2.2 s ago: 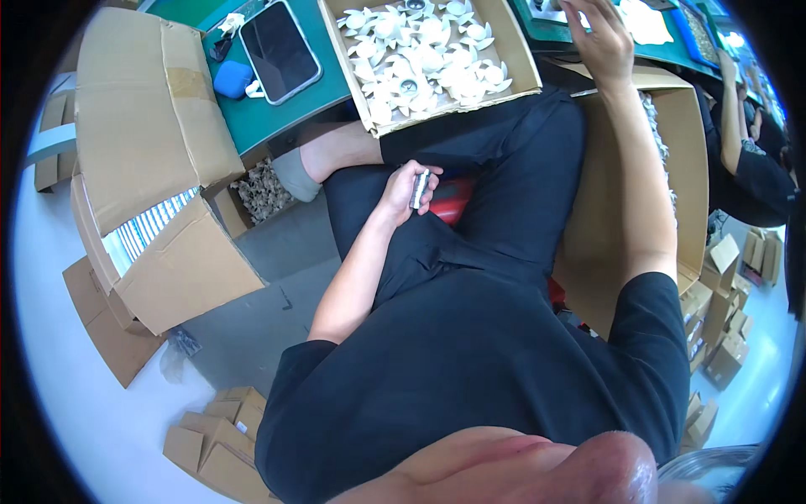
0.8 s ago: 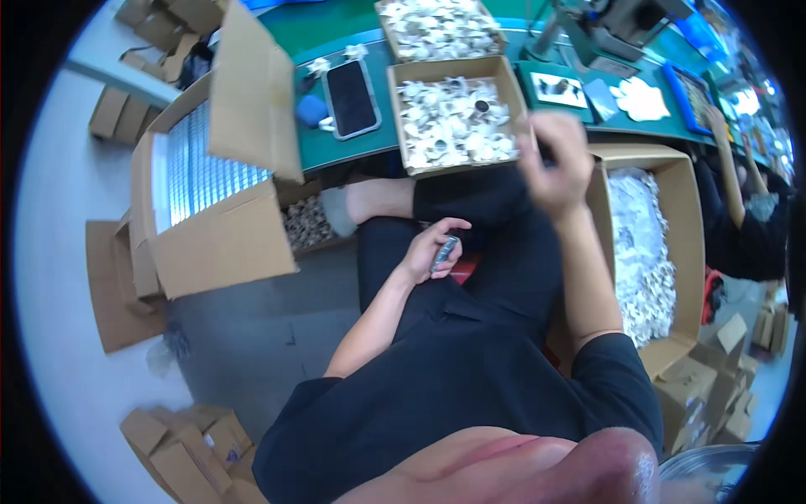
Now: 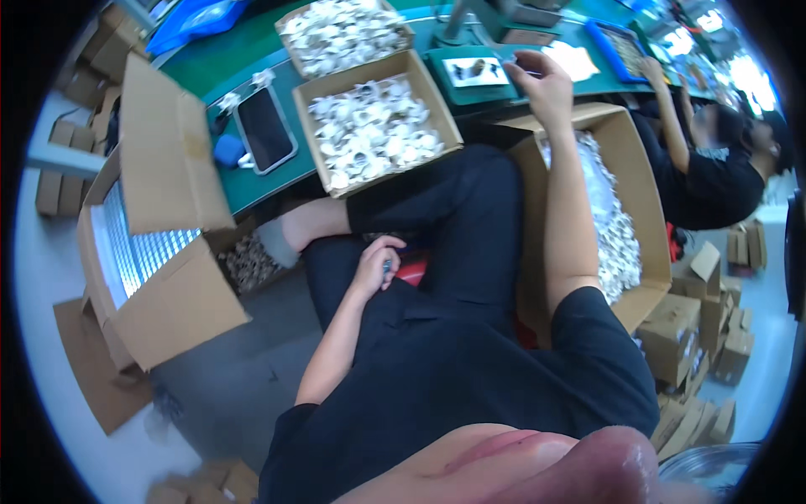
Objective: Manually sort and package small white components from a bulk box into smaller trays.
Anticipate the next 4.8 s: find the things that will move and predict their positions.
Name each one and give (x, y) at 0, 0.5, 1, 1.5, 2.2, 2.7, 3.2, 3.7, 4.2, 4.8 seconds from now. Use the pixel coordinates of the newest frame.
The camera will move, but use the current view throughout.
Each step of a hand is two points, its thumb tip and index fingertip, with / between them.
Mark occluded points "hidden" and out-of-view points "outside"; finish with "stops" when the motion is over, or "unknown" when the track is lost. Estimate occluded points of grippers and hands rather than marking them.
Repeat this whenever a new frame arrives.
small metal ring: (514, 62) (482, 64) (475, 66) (475, 66) (475, 66) (475, 66) (475, 66) (475, 66) hidden hidden
white plastic fan impeller: hidden hidden hidden hidden (576, 237) (507, 51) (486, 54) (478, 64) (475, 66) (486, 68)
left hand: (387, 252)/(401, 247) (387, 240)/(394, 254) (382, 239)/(388, 253) (389, 236)/(393, 251) (386, 236)/(391, 251) (391, 241)/(399, 249) (391, 242)/(404, 241) (391, 242)/(405, 241) stops
right hand: (509, 66)/(516, 59) (470, 65)/(483, 58) (568, 102)/(572, 108) (578, 271)/(581, 266) (573, 237)/(580, 232) (502, 47)/(508, 48) (489, 62)/(488, 49) (486, 69)/(480, 55) (498, 67)/(494, 54) (503, 67)/(502, 51)

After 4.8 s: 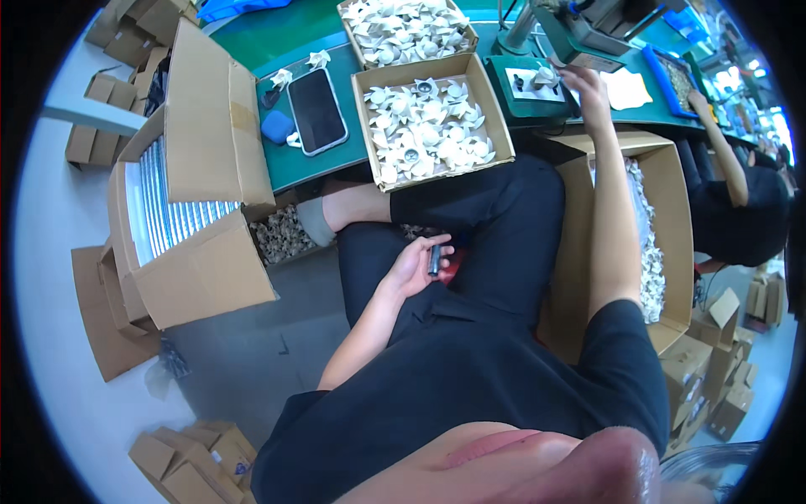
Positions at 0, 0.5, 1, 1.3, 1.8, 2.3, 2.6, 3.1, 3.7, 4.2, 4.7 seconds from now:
stack of metal rings: (435, 260) (423, 263) (429, 239) (427, 253) hidden hidden hidden hidden hidden hidden hidden
small metal ring: hidden hidden (438, 237) (529, 145) (536, 70) (539, 75) (532, 77) stops
white plastic fan impeller: (545, 77) (509, 104) hidden hidden hidden hidden hidden hidden hidden hidden hidden
white plastic fan impeller: hidden hidden hidden hidden hidden hidden hidden hidden (589, 94) (544, 72) (538, 74)
left hand: (435, 234)/(449, 238) (416, 236)/(445, 248) (415, 214)/(458, 202) (424, 222)/(453, 231) (437, 223)/(446, 242) (436, 226)/(445, 244) (432, 227)/(443, 245) (447, 230)/(450, 247) (455, 235)/(455, 252) stops
right hand: (562, 79)/(562, 61) (486, 106)/(503, 82) (434, 253)/(440, 241) (520, 152)/(530, 141) (523, 70)/(534, 63) (538, 81)/(544, 69) (647, 219)/(658, 211) (634, 261)/(640, 261) (585, 96)/(594, 89) (544, 79)/(547, 63) (548, 83)/(547, 71)

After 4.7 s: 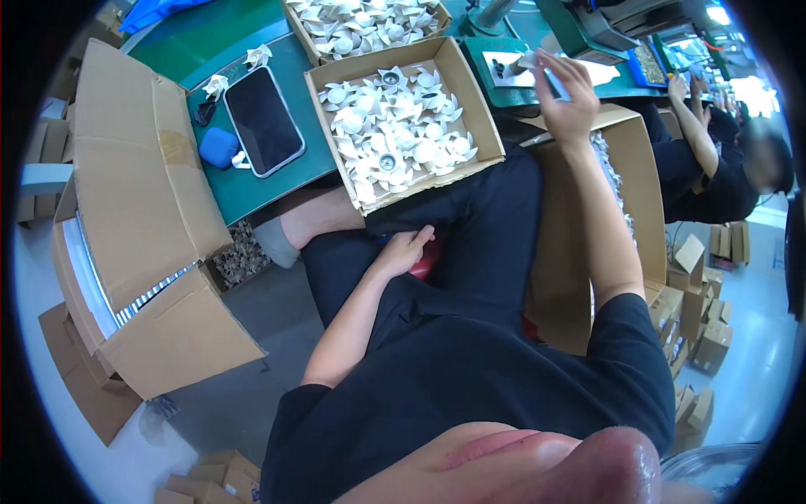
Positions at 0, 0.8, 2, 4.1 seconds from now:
white plastic fan impeller: (528, 60) (547, 46) (557, 70) (554, 69)
left hand: (429, 226)/(428, 243) (430, 226)/(418, 252) (375, 240)/(409, 228) unknown
right hand: (537, 70)/(538, 58) (542, 62)/(544, 47) (544, 70)/(548, 60) (571, 65)/(561, 56)

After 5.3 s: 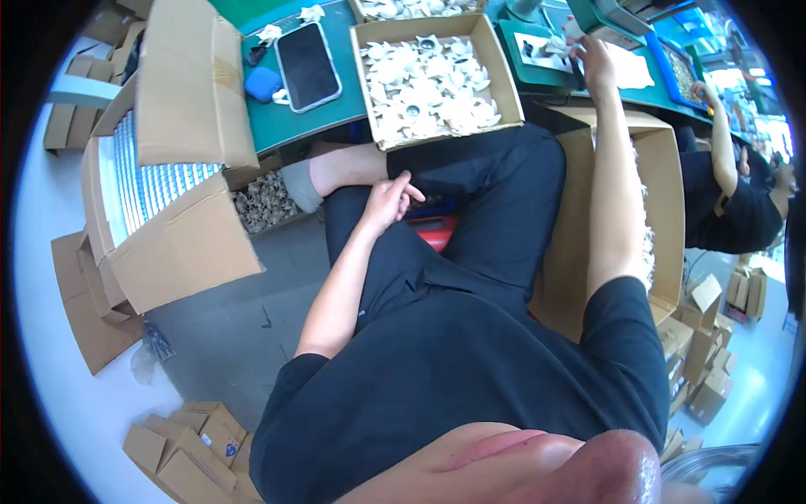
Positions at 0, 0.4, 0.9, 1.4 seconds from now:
stack of metal rings: hidden (409, 215) (423, 211) (435, 202)
white plastic fan impeller: (555, 48) (577, 56) hidden hidden
left hand: (405, 171)/(419, 198) (402, 196)/(417, 194) (424, 196)/(431, 173) (434, 186)/(440, 163)
right hand: (582, 38)/(570, 34) (557, 53)/(576, 39) (440, 188)/(430, 172) (457, 188)/(456, 181)

